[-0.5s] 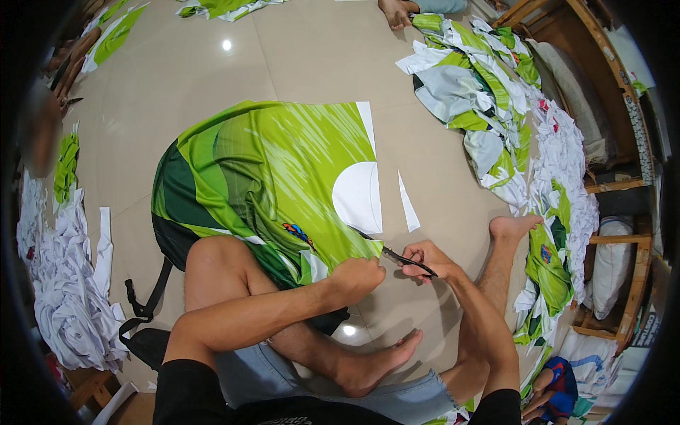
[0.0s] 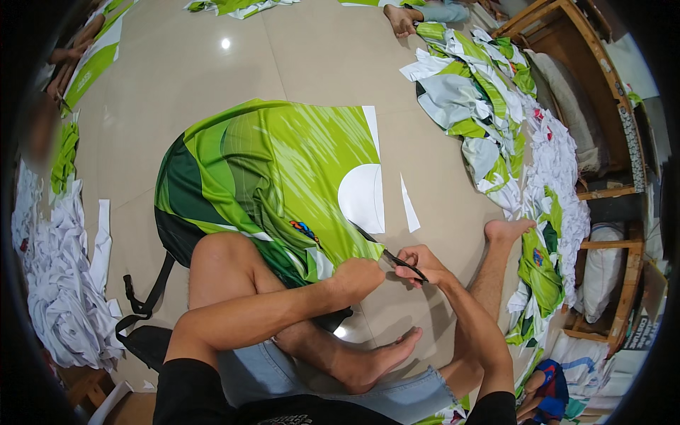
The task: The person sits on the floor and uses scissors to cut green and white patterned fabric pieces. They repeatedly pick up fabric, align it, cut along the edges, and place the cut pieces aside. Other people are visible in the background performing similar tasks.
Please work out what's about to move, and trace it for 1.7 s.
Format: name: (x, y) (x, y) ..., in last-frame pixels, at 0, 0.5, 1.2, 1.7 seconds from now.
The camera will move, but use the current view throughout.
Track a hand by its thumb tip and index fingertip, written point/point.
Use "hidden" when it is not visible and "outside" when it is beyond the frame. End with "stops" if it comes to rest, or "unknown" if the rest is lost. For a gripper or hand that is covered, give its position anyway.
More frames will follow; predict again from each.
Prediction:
black scissors: (389, 254) (382, 260) (373, 264) (364, 259)
left hand: (363, 284)/(365, 280) (362, 282)/(362, 281) (350, 274)/(353, 270) (320, 235)/(322, 229)
right hand: (394, 271)/(400, 270) (381, 270)/(387, 271) (361, 267)/(369, 270) (354, 260)/(362, 265)

